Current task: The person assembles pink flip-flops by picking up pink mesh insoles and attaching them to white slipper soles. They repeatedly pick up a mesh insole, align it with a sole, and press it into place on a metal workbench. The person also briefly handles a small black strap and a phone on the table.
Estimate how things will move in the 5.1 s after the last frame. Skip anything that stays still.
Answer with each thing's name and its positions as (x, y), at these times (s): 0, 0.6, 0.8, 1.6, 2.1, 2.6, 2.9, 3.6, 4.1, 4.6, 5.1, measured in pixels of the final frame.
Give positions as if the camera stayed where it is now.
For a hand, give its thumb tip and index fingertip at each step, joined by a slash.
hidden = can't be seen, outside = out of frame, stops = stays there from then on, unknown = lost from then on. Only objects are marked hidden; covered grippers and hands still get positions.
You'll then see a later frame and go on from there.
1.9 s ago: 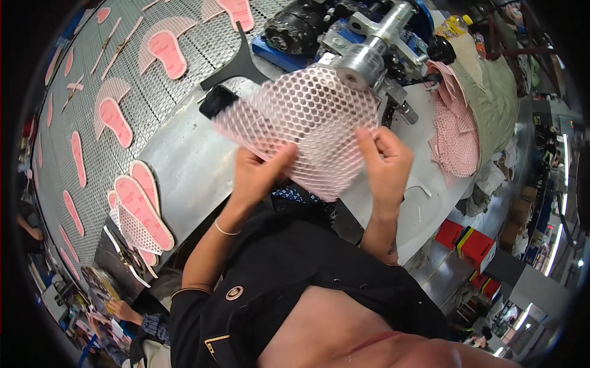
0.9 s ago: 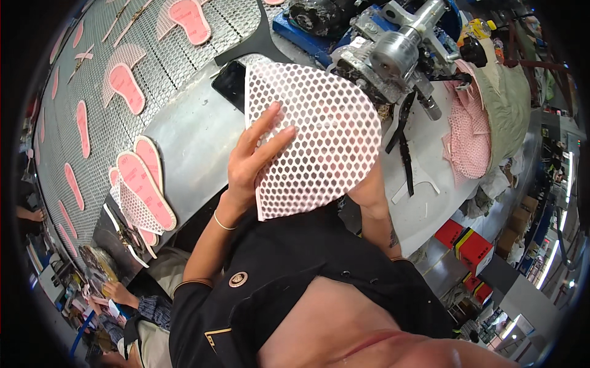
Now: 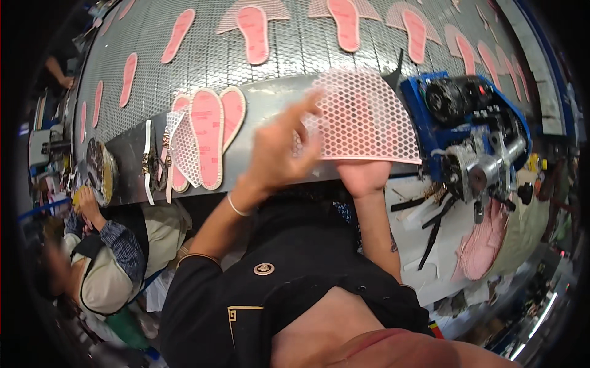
pink mesh upper: (361, 120) (351, 108) (283, 56) (223, 16) stops
pink mesh upper: hidden hidden hidden hidden (481, 242) (484, 240) (467, 247) (410, 231) (428, 231) (428, 203) (412, 182)
pink insole with white rim: (178, 36) (184, 25) (165, 36) (198, 32) (220, 41) stops
left hand: (315, 138)/(317, 92) (190, 41)/(173, 37) (174, 55)/(152, 52) (207, 49)/(191, 39) (287, 65)/(276, 32) (335, 108)/(345, 77) (377, 169)/(389, 166) (387, 153)/(407, 198) (433, 204)/(423, 220) (422, 165)/(421, 179) (402, 209)/(400, 228)
right hand: (391, 130)/(359, 106) (388, 115)/(354, 92) (319, 43)/(277, 37) (317, 197)/(308, 182) (473, 247)/(485, 254) (474, 250)/(474, 254) (483, 267)/(483, 264) (400, 271)/(402, 265) (426, 262)/(421, 252) (445, 226)/(437, 216) (449, 216)/(446, 214)

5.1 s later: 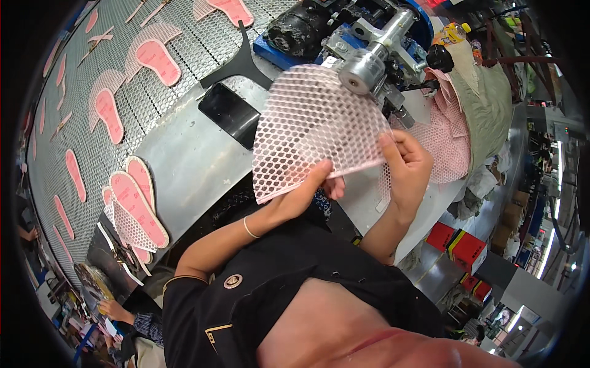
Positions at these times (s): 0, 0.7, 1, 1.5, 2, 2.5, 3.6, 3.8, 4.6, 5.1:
pink mesh upper: (315, 129) (273, 152) (253, 157) (223, 124) (223, 121) (63, 136) (81, 137) stops
pink mesh upper: (404, 166) (404, 166) (404, 166) (404, 166) (404, 166) hidden (391, 161) (390, 164) (346, 194) (336, 208)
pink insole with white rim: (76, 175) (76, 175) (76, 175) (76, 175) (76, 161) (65, 188) (89, 152) stops
left hand: (325, 160)/(339, 178) (258, 169)/(260, 151) (242, 172)/(245, 157) (231, 169)/(220, 130) (88, 162)/(75, 173) (79, 193)/(65, 212) (119, 134)/(122, 146) (142, 125)/(154, 140) (334, 215)/(368, 215) (333, 208)/(349, 185)
right hand: (382, 138)/(380, 138) (294, 179)/(293, 133) (280, 180)/(275, 133) (272, 124)/(238, 116) (256, 100)/(223, 96) (82, 97)/(68, 106) (398, 159)/(409, 156) (398, 158)/(404, 160) (360, 173)/(362, 151) (369, 193)/(370, 153)

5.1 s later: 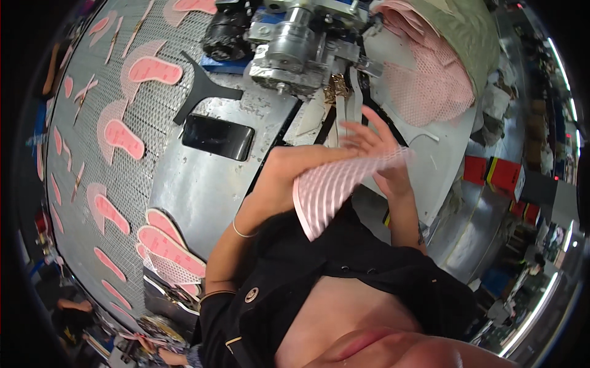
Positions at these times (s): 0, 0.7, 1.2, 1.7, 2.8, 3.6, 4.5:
pink mesh upper: (339, 184) (321, 152) (236, 154) (300, 177) (251, 164) (242, 183) (236, 184)
left hand: (338, 184)/(347, 155) (294, 125)/(314, 138) (215, 160)/(233, 153) (276, 143)/(302, 166) (290, 181)/(307, 189) (221, 200)/(193, 182) (211, 207)/(184, 194)
right hand: (375, 155)/(364, 112) (373, 157)/(367, 132) (284, 138)/(273, 144) (370, 181)/(361, 164) (316, 128)/(316, 129) (244, 210)/(228, 185) (235, 212)/(222, 188)

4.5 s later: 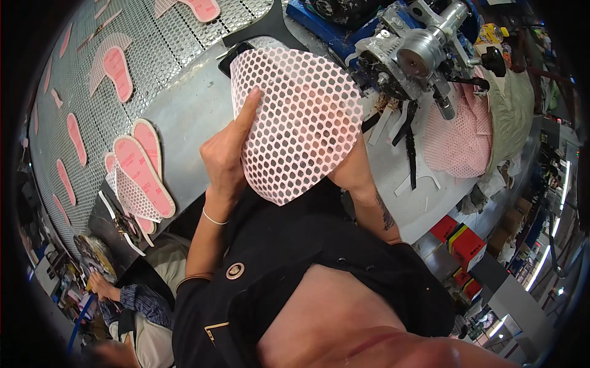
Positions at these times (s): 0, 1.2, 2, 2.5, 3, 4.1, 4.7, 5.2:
pink mesh upper: (297, 121) (248, 70) (85, 99) stops
pink mesh upper: hidden hidden hidden (453, 139) (445, 143) (382, 144) (327, 112) (251, 98)
pink insole with white rim: (77, 139) (79, 129) (69, 147) (87, 115) (95, 113) stops
left hand: (264, 128)/(255, 91) (93, 135)/(80, 141) (88, 156)/(73, 166) (94, 112)/(82, 109) (264, 104)/(272, 96) (356, 102)/(359, 117) (329, 145)/(336, 168) (267, 122)/(302, 119)
right hand: (305, 147)/(307, 112) (281, 53)/(235, 55) (127, 184)/(128, 186) (412, 150)/(417, 136) (445, 157)/(450, 152) (408, 162)/(405, 148) (397, 119)/(397, 113) (338, 140)/(339, 127)

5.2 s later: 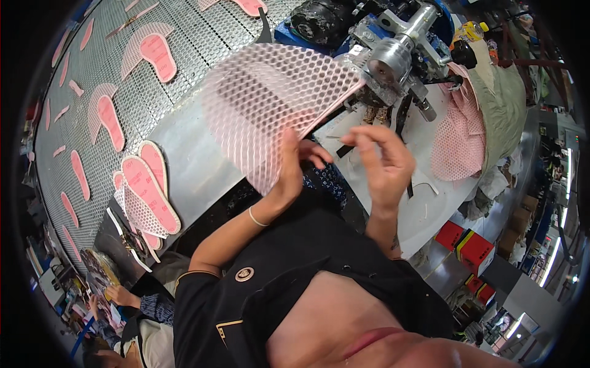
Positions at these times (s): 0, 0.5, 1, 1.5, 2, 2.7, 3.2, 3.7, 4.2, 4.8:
pink mesh upper: (272, 106) (291, 149) (275, 145) (255, 100) (240, 90) (89, 133) stops
pink insole with white rim: (80, 175) (80, 175) (80, 175) (80, 175) (83, 161) (83, 196) (98, 146) stops
left hand: (288, 128)/(319, 126) (273, 166)/(274, 143) (256, 163)/(251, 140) (206, 161)/(196, 133) (93, 165)/(79, 178) (97, 200)/(85, 217) (102, 144)/(98, 141) (310, 193)/(299, 201) (308, 178)/(300, 196) (307, 175)/(303, 197)
right hand: (356, 142)/(356, 129) (311, 157)/(313, 126) (288, 151)/(289, 118) (273, 94)/(235, 88) (246, 78)/(211, 80) (91, 150)/(94, 160) (207, 203)/(200, 208) (270, 175)/(251, 192) (289, 171)/(276, 185) (292, 173)/(279, 183)

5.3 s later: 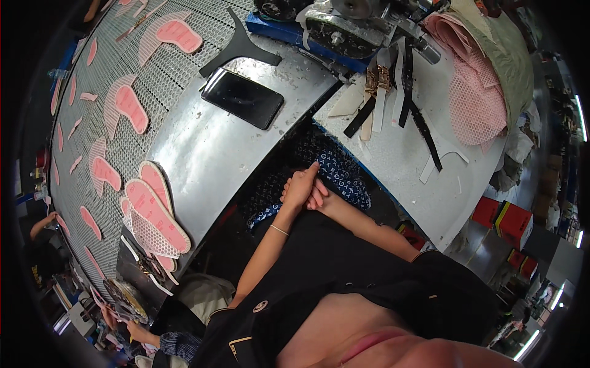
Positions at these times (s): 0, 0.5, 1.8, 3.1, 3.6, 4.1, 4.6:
left hand: (315, 163)/(321, 193) (311, 161)/(321, 191) (309, 169)/(323, 166) (299, 162)/(316, 159) (297, 160)/(314, 158) stops
right hand: (307, 173)/(297, 178) (302, 185)/(297, 182) (392, 27)/(394, 32) (445, 58)/(427, 45) (398, 132)/(390, 116) (367, 52)/(377, 49) (367, 46)/(370, 44)

